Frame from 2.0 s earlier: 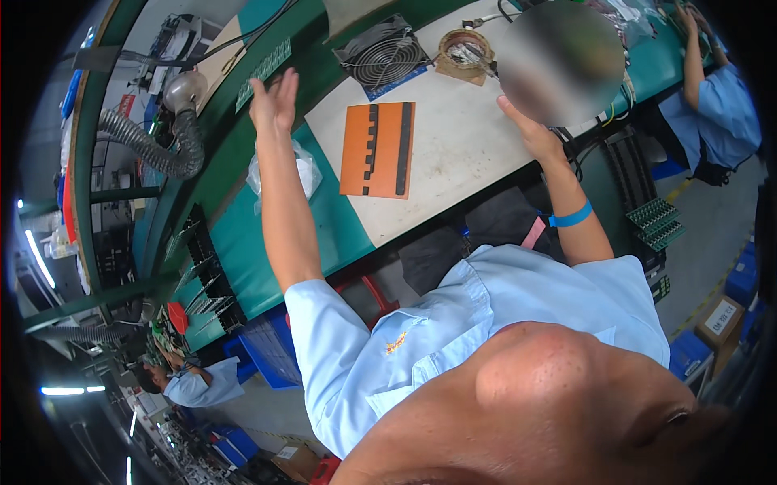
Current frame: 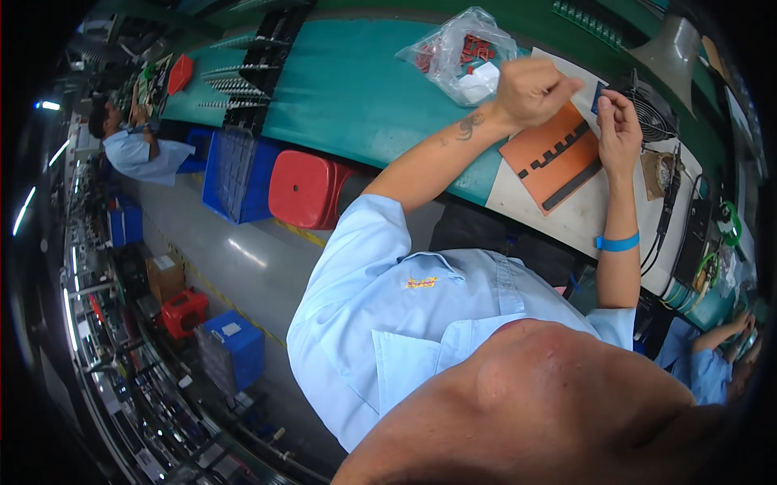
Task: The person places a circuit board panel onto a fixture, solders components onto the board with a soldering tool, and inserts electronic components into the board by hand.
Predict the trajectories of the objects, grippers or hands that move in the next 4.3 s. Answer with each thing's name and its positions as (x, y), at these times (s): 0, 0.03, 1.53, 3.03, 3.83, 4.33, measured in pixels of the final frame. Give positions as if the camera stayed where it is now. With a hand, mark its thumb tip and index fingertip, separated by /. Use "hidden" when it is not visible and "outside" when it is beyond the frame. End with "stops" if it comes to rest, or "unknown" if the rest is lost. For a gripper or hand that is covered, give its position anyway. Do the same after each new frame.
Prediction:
green circuit board panel: hidden hidden outside (447, 134) (444, 134) (439, 156)
clear plastic bag of red components: (464, 56) (464, 56) (464, 56) (455, 56) (483, 42) (474, 64)
left hand: (569, 94)/(571, 89) (564, 85)/(564, 74) outside (422, 82)/(393, 67) (429, 90)/(417, 69) (423, 108)/(422, 86)
right hand: (600, 102)/(600, 94) (597, 102)/(597, 93) (572, 106)/(577, 101) (464, 71)/(463, 51) (474, 65)/(489, 29) (498, 71)/(500, 67)

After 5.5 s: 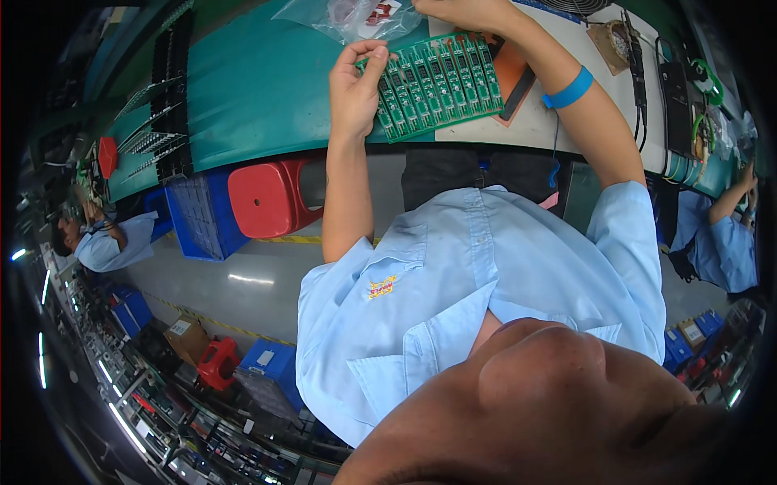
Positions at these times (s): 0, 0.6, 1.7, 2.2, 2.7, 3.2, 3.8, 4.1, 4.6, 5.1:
green circuit board panel: (435, 85) (449, 81) (438, 48) (455, 88) (450, 72) (460, 67) (463, 67) (464, 66) (463, 65) (414, 90)
small red component: hidden hidden hidden hidden hidden (411, 76) (415, 76) (407, 75) (379, 81) (359, 85)
left hand: (387, 52)/(385, 41) (387, 51)/(386, 42) (476, 112)/(427, 52) (411, 76)/(417, 52) (436, 91)/(421, 50) (451, 85)/(399, 21) (455, 85)/(395, 21) (454, 85)/(393, 22) (453, 86)/(398, 23) (392, 102)/(348, 55)
right hand: (444, 6)/(441, 5) (424, 24)/(422, 30) (512, 5)/outside (490, 20)/(485, 5) (448, 58)/(434, 45) (426, 81)/(413, 71) (426, 76)/(415, 70) (417, 80)/(404, 73) (407, 67)/(397, 58) (361, 82)/(363, 80)

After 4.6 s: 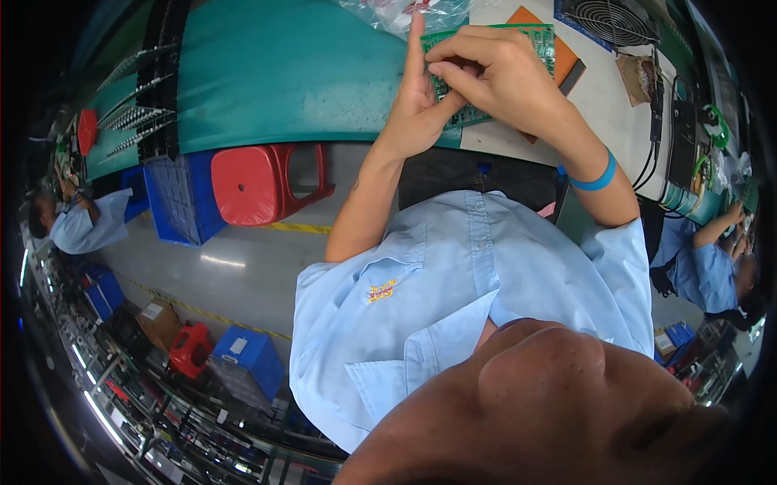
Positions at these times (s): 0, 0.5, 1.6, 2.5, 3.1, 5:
green circuit board panel: (488, 73) (429, 90) (466, 67) (464, 71) stops
small red component: (399, 77) (371, 79) (411, 60) stops
left hand: (474, 92)/(424, 18) (405, 101)/(362, 44) (442, 88)/(391, 24) unknown
right hand: (441, 69)/(431, 58) (369, 75)/(370, 73) (449, 68)/(437, 57) (437, 73)/(428, 62) (448, 22)/(439, 13) unknown

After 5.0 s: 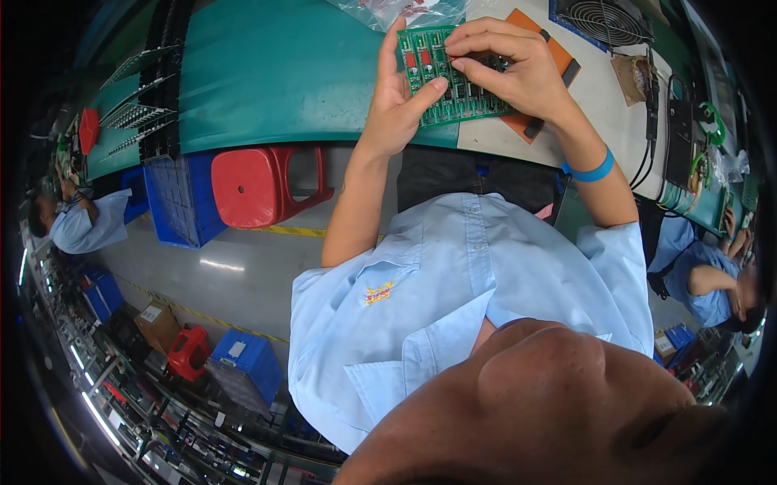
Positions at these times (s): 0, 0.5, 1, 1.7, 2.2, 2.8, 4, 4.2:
green circuit board panel: (459, 75) (459, 75) (459, 74) (459, 72) (487, 87) (527, 107) (510, 116) (508, 117)
green circuit board panel: hidden hidden hidden hidden hidden hidden (138, 15) (118, 29)
small red component: (410, 59) (410, 59) (409, 58) (403, 59) (411, 62) (460, 66) (438, 89) (434, 93)
small red component: (425, 57) (425, 56) (425, 56) (419, 55) (429, 61) (477, 70) (455, 90) (451, 94)
small red component: hidden hidden hidden (434, 53) (449, 61) (493, 75) (473, 93) (470, 96)

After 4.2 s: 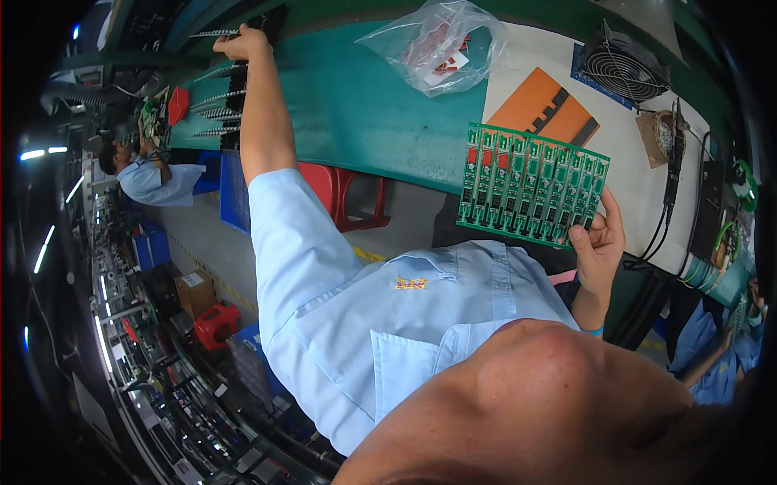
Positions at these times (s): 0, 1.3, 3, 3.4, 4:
green circuit board panel: (533, 184) (523, 180) (501, 157) (478, 150) (517, 156)
green circuit board panel: (218, 34) (245, 41) stops
small red component: (472, 155) (461, 155) (449, 126) (425, 138) (471, 134)
small red component: (487, 158) (475, 155) (462, 128) (437, 136) (484, 133)
small red component: (503, 161) (490, 155) (475, 130) (450, 132) (499, 134)
left hand: (245, 27)/(226, 38) (486, 181)/(473, 116) (459, 151)/(455, 109) (470, 148)/(457, 106) (495, 154)/(487, 103)
right hand: (572, 228)/(595, 180) (575, 213)/(591, 163) (451, 87)/(456, 86) (545, 83)/(539, 74) (521, 149)/(514, 141)

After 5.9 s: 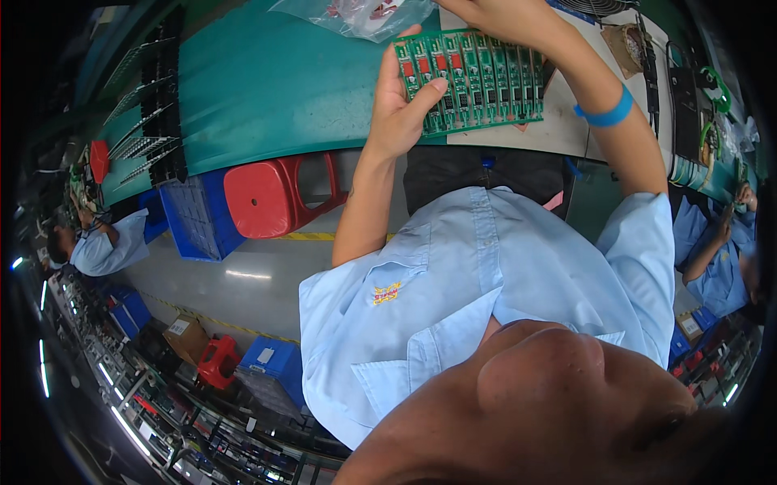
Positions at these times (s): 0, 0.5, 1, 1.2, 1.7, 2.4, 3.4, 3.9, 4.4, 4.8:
green circuit board panel: (471, 81) (523, 90) (518, 87) (520, 86) (519, 86) (517, 91) (517, 93) (514, 98) (512, 103) (511, 97)
clear plastic bag of red components: (362, 16) outside outside outside outside outside outside outside outside outside
small red component: (408, 69) (469, 61) (471, 59) (476, 56) (471, 59) (461, 64) (462, 66) (458, 68) stops
small red component: (424, 65) (486, 63) (487, 61) (490, 58) (486, 60) (477, 64) (479, 67) (475, 69) stops
small red component: (441, 62) (502, 66) (503, 64) (506, 61) (503, 64) (495, 66) (496, 68) (492, 71) stops
small red component: (456, 61) (516, 68) (516, 67) (520, 64) (516, 66) (511, 68) (512, 70) (508, 75) stops
left hand: (436, 88)/(410, 36) (495, 88)/(486, 27) (497, 88)/(488, 28) (498, 86)/(489, 25) (496, 88)/(488, 30) (491, 88)/(478, 28) (492, 91)/(480, 27) unknown
right hand: (420, 4)/outside outside outside outside (561, 9)/outside (561, 106)/(561, 94) (540, 93)/(539, 78) (532, 89)/(529, 73) outside outside

